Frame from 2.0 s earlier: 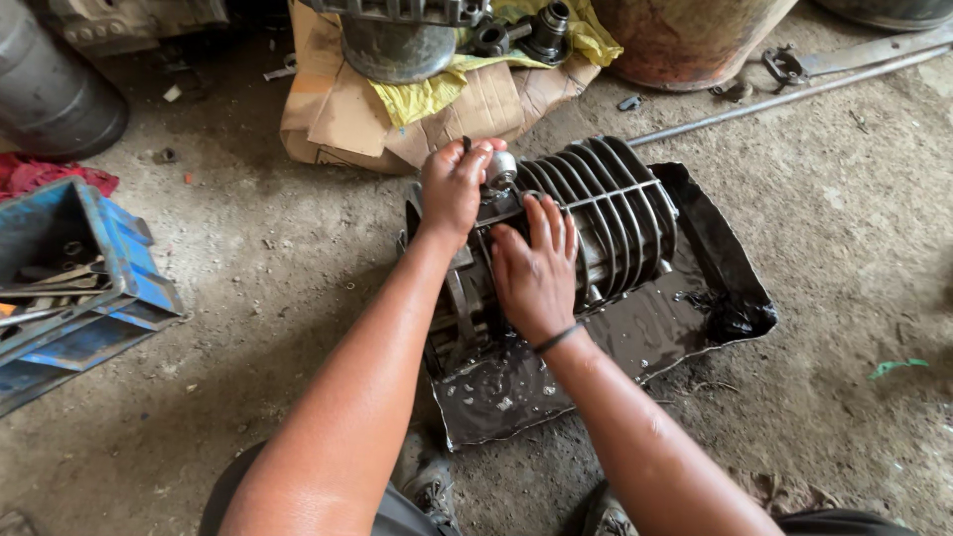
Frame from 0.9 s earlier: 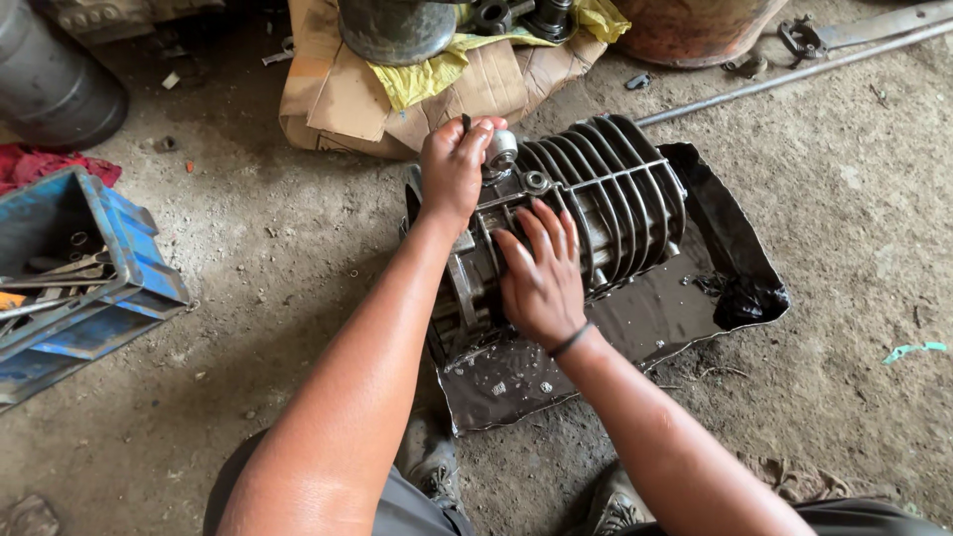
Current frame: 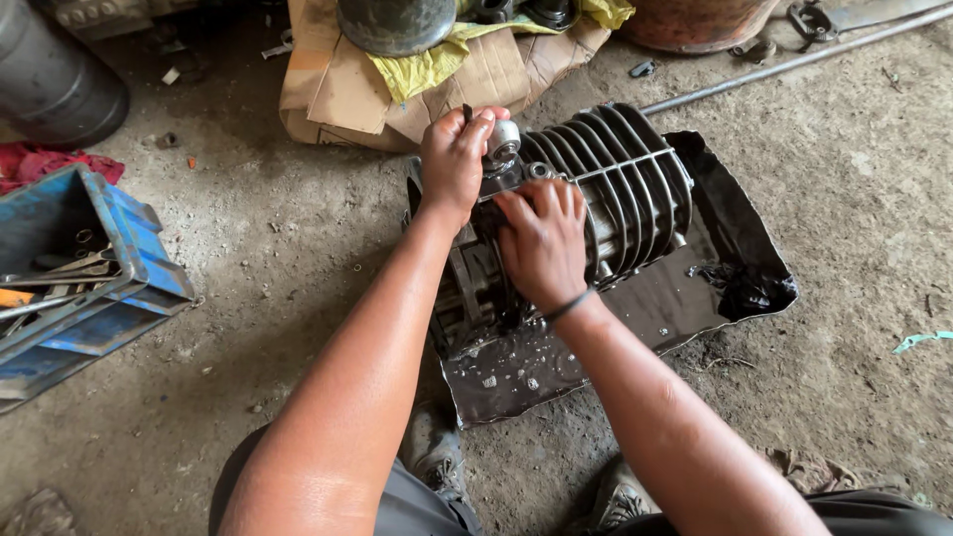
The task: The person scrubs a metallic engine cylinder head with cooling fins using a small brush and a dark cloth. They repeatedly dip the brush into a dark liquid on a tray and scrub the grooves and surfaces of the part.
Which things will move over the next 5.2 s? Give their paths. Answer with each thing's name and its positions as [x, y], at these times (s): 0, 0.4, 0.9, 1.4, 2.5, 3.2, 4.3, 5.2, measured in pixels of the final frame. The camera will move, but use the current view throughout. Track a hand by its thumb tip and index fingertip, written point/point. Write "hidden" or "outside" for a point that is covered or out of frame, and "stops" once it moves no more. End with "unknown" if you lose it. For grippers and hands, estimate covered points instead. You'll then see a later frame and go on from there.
dark oily cloth: [503, 208] [526, 281] [469, 241] [468, 258] [474, 262] [472, 255] [476, 254] [469, 258]
thin flat metal scraper: [468, 116] [469, 154] [449, 175] [457, 179] stops
left hand: [486, 117]/[504, 119] [483, 120]/[486, 136] [461, 113]/[456, 139] [477, 121]/[493, 130] [480, 116]/[500, 122] stops
right hand: [510, 234]/[503, 205] [537, 299]/[519, 275] [479, 259]/[473, 231] [481, 271]/[484, 258] [482, 272]/[488, 261] [474, 264]/[490, 260] [478, 264]/[493, 254] [478, 269]/[486, 269]

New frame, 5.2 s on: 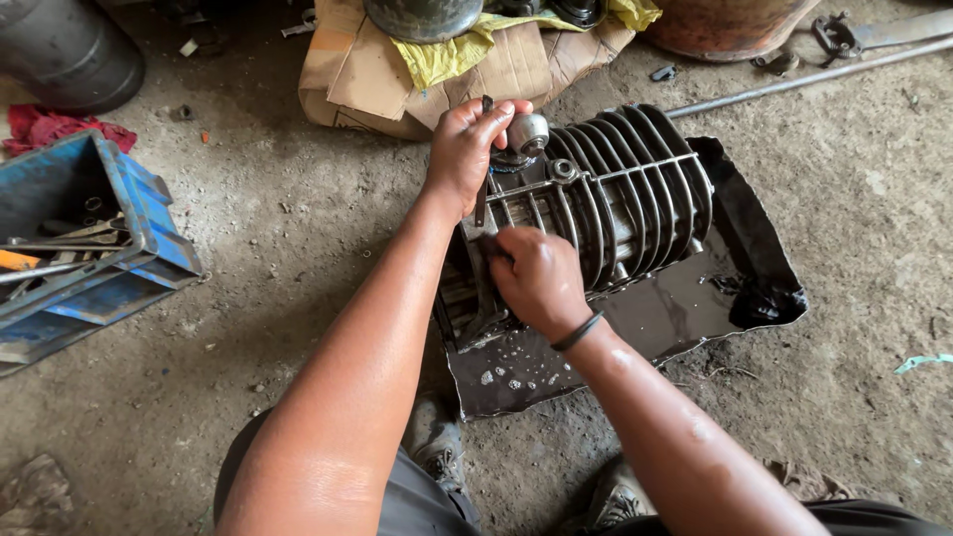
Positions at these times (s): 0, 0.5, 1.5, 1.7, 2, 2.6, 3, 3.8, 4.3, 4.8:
dark oily cloth: [490, 247] [488, 247] [504, 271] [502, 259] [503, 295] [503, 255] [489, 255] [480, 248] [478, 257] [482, 256]
thin flat metal scraper: [482, 168] [484, 169] [488, 169] [490, 168] [487, 171] [490, 171] [491, 171] [492, 167] [495, 149] [486, 142]
left hand: [510, 110]/[528, 113] [509, 110]/[526, 114] [514, 110]/[532, 115] [515, 109]/[533, 114] [512, 106]/[529, 112] [517, 109]/[533, 112] [516, 111]/[534, 115] [517, 108]/[535, 113] [503, 81]/[509, 123] [480, 69]/[498, 106]
right hand: [498, 258]/[506, 259] [501, 260]/[503, 253] [510, 284]/[505, 268] [508, 271]/[511, 262] [513, 286]/[500, 261] [506, 258]/[515, 252] [494, 268]/[492, 253] [495, 264]/[489, 249] [492, 263]/[485, 245] [471, 260]/[495, 252]

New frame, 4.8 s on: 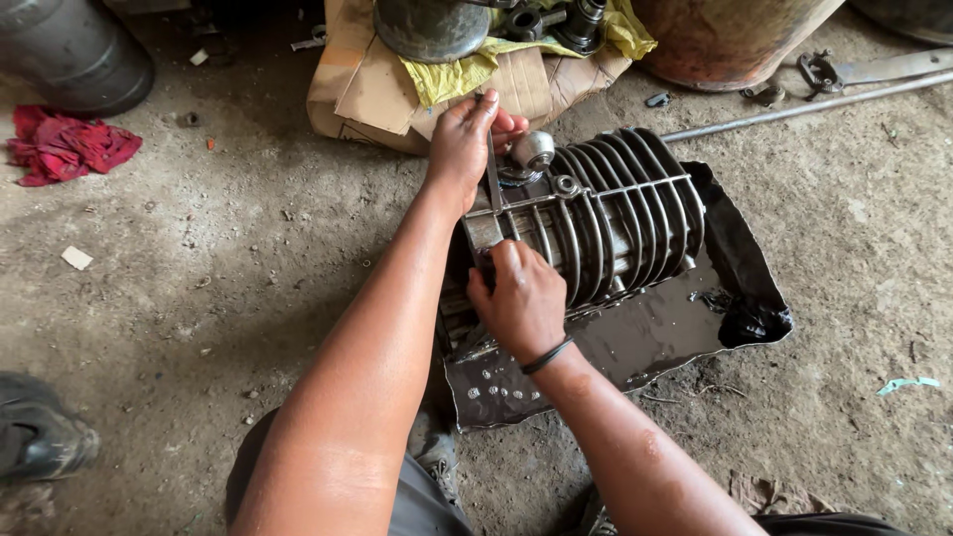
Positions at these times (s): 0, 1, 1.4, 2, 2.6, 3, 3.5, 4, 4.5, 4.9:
dark oily cloth: [484, 266] [491, 262] [472, 252] [467, 252] [479, 259] [486, 257] [492, 254] [503, 267] [511, 325] [540, 369]
left hand: [487, 89]/[503, 124] [467, 163]/[431, 169] [464, 158]/[465, 172] [467, 164]/[467, 176] [467, 163]/[467, 178] stops
right hand: [473, 270]/[496, 263] [480, 269]/[503, 259] [484, 248]/[485, 242] [476, 243]/[483, 247] [489, 250]/[500, 253] [499, 248]/[509, 253] [503, 246]/[511, 248] [511, 261]/[517, 267] [525, 319]/[521, 299] [560, 346]/[561, 340]

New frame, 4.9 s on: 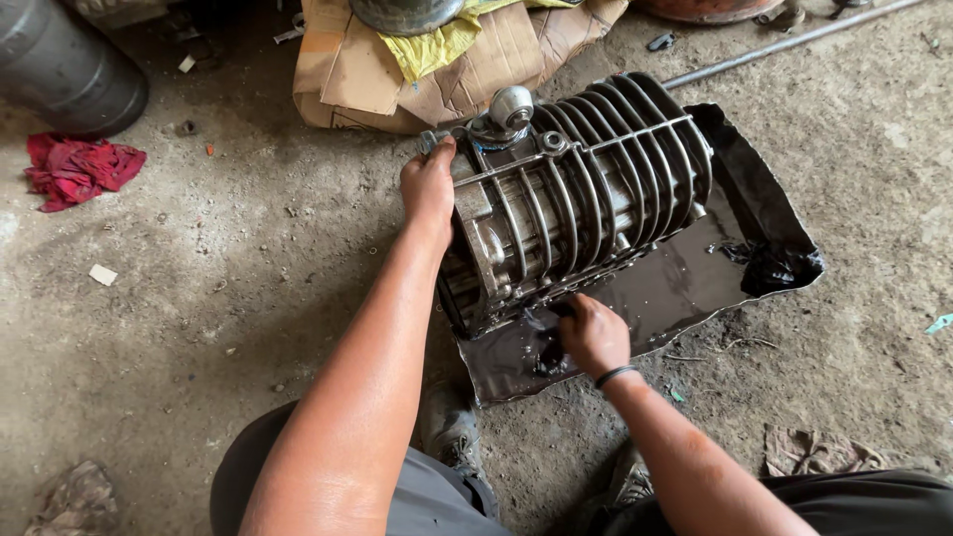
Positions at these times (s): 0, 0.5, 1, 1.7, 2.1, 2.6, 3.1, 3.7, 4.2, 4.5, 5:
dark oily cloth: [552, 339] [586, 319] [566, 336] [560, 323] [535, 252] [474, 165] [483, 204] [479, 186] [460, 202] [464, 182] [449, 195]
left hand: [449, 139]/[451, 159] [432, 137]/[441, 174] [428, 144]/[433, 177] [443, 140]/[440, 168] [454, 140]/[439, 162] [451, 140]/[444, 160] [448, 138]/[445, 158] [454, 145]/[450, 157] [451, 143]/[452, 146] stops
right hand: [571, 315]/[571, 308] [568, 348]/[571, 343] [571, 338]/[569, 326] [562, 321]/[553, 312] [554, 255]/[541, 245] [482, 187]/[486, 171] [496, 202]/[495, 188] [498, 201]/[495, 183] [470, 197]/[478, 196] [474, 190]/[480, 169] [470, 202]/[471, 185]

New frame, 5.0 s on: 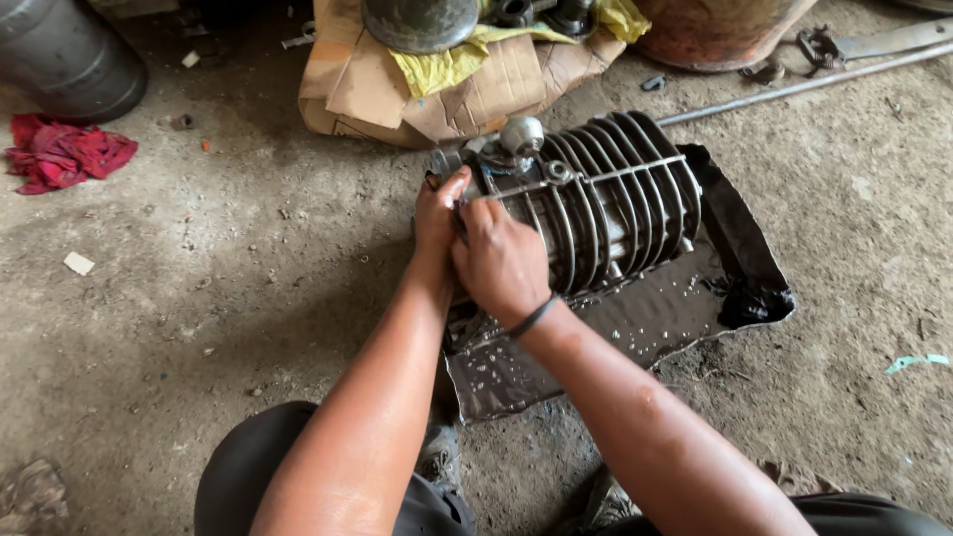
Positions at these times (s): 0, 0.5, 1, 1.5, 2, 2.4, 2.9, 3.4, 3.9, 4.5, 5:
dark oily cloth: [462, 217] [482, 205] [482, 196] [470, 204] [530, 261] [516, 216] [542, 169] [553, 177] [538, 192] [525, 204] [530, 219]
right hand: [482, 225]/[484, 209] [485, 223]/[493, 201] [484, 216]/[490, 202] [488, 222]/[480, 207] [536, 265]/[539, 249] [530, 234]/[525, 218] [548, 186]/[544, 174] [563, 200]/[551, 180] [542, 205]/[535, 195] [547, 204]/[541, 188] [531, 244]/[524, 219]

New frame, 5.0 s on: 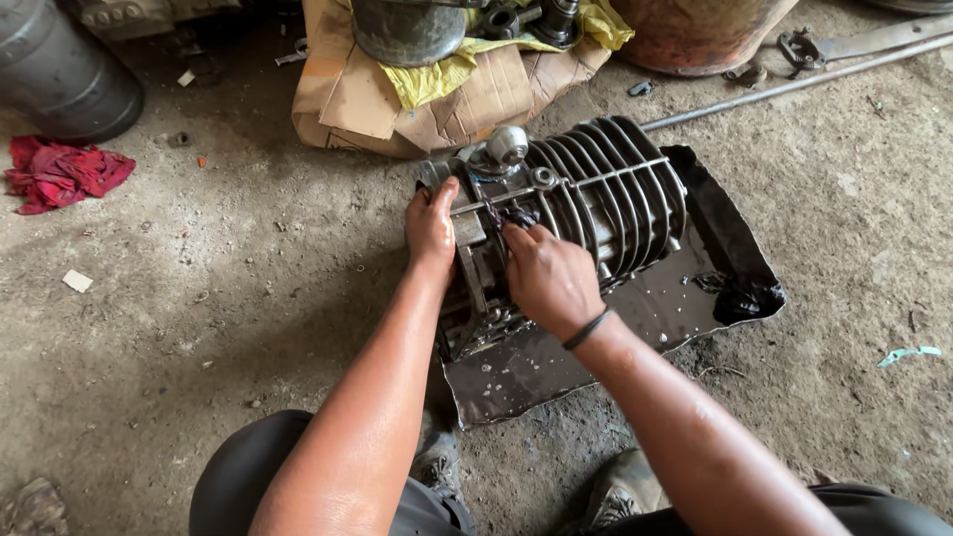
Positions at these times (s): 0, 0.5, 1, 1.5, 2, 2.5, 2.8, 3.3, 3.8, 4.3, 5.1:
dark oily cloth: [515, 223] [527, 237] [532, 284] [534, 278] [537, 278] [535, 275] [535, 279] [526, 303] [554, 336] [569, 357] [543, 332]
left hand: [450, 179]/[450, 185] [451, 180]/[453, 184] [449, 179]/[452, 185] [448, 180]/[450, 188] [448, 180]/[450, 184] [447, 180]/[449, 188] [448, 179]/[451, 185] [454, 172]/[431, 185] [443, 168]/[429, 180] [444, 175]/[428, 195] [436, 166]/[437, 187]
right hand: [516, 248]/[509, 223] [529, 260]/[518, 228] [510, 213]/[512, 189] [526, 197]/[523, 175] [516, 202]/[516, 183] [519, 206]/[514, 185] [513, 205]/[515, 184] [527, 268]/[534, 224] [559, 345]/[557, 328] [554, 365]/[558, 357] [553, 330]/[552, 324]

